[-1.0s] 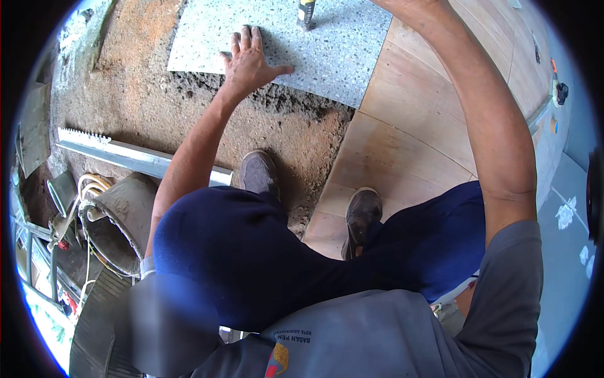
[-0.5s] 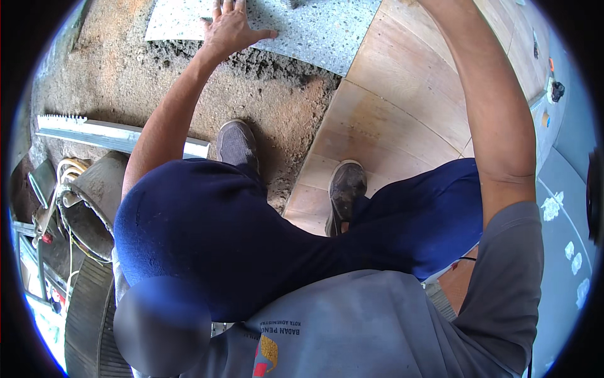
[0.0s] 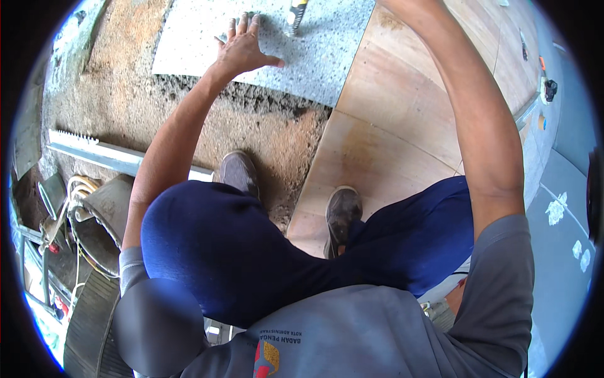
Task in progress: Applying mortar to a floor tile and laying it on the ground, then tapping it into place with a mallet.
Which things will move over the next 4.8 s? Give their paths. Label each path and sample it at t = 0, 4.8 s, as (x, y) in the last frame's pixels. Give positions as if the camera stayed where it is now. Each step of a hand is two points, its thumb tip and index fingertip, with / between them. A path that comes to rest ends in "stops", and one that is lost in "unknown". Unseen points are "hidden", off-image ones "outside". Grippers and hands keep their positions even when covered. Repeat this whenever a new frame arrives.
left hand: (279, 64)/(256, 14) (264, 74)/(241, 23)

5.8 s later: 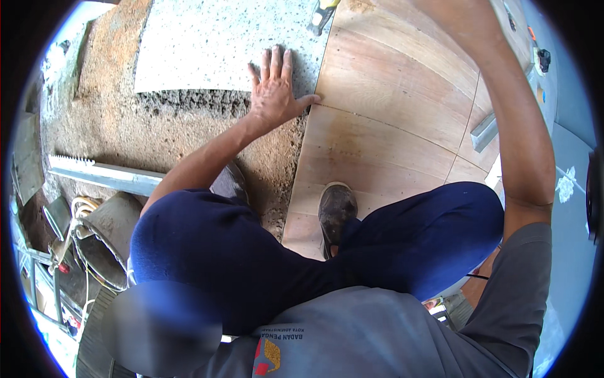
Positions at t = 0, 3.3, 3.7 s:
left hand: (320, 100)/(287, 49) (312, 100)/(276, 52) (244, 86)/(197, 57)

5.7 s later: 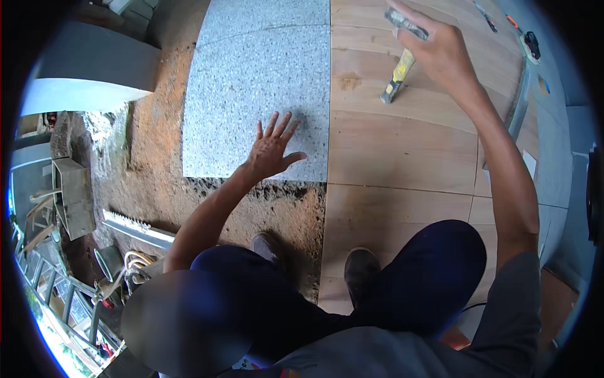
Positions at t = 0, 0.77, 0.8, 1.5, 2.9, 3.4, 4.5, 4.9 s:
hammer with yellow and black handle: (405, 62) (388, 41) (388, 40) (349, 34) (159, 61) (152, 61) (127, 85) (125, 100)
left hand: (306, 155)/(297, 117) (323, 35)/(310, 18) (325, 31)/(313, 15) (226, 48)/(209, 44) (231, 127)/(207, 95) unknown
right hand: (405, 34)/(396, 8) (399, 24)/outside (400, 22)/outside (358, 11)/outside (158, 48)/(146, 37) (151, 48)/(140, 39) (124, 69)/(112, 58) (122, 87)/(109, 79)

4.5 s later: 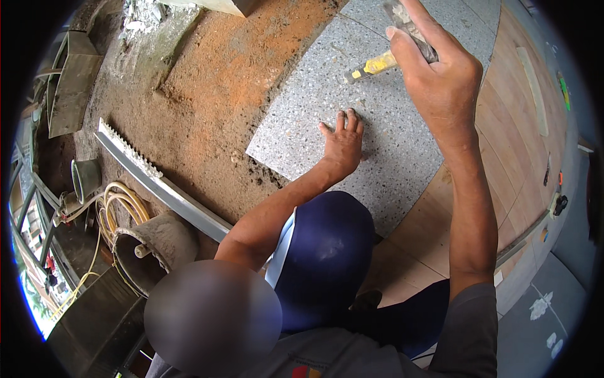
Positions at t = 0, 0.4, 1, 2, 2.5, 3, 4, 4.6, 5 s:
hammer with yellow and black handle: (384, 61) (345, 68) (339, 71) (369, 48) (357, 44) (352, 44) (275, 103) (231, 122) (218, 106)
left hand: (362, 158)/(358, 118) (366, 157)/(363, 118) (362, 154)/(359, 118) (363, 156)/(362, 112) (361, 154)/(361, 110) (360, 157)/(360, 113) (371, 150)/(371, 117) (358, 136)/(362, 110) (360, 153)/(366, 108)
right hand: (404, 31)/outside (354, 36)/outside (352, 37)/outside (380, 16)/outside (368, 11)/outside (355, 14)/outside (273, 68)/(250, 34) (240, 122)/(211, 96) (252, 120)/(216, 86)

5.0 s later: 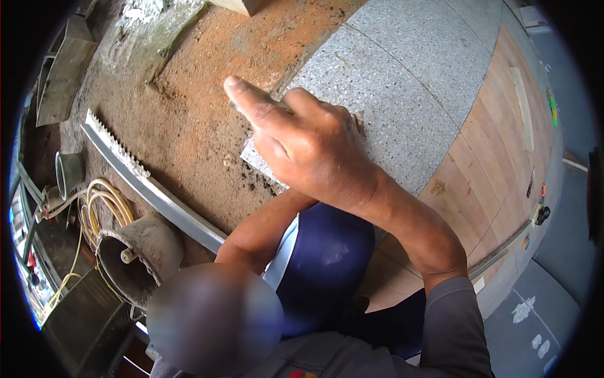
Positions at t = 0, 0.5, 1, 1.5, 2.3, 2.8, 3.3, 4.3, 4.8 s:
hammer with yellow and black handle: (236, 107) (236, 98) (302, 84) (328, 52) (370, 29) (371, 33) (366, 19) (406, 30) (425, 62)
left hand: (354, 163)/(365, 119) (349, 156)/(351, 121) (350, 162)/(354, 126) (352, 165)/(354, 121) (351, 167)/(353, 122) (352, 156)/(346, 100) (352, 157)/(346, 101) (353, 154)/(348, 98) (356, 154)/(352, 98)
right hand: (269, 126)/(239, 84) (259, 125)/(243, 78) (307, 35)/outside (337, 9)/outside outside outside outside outside (445, 36)/(448, 10)

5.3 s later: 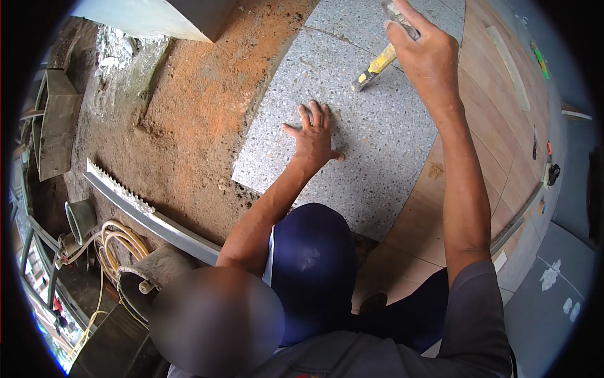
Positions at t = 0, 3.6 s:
left hand: (341, 161)/(324, 106) (399, 241)/(407, 202)

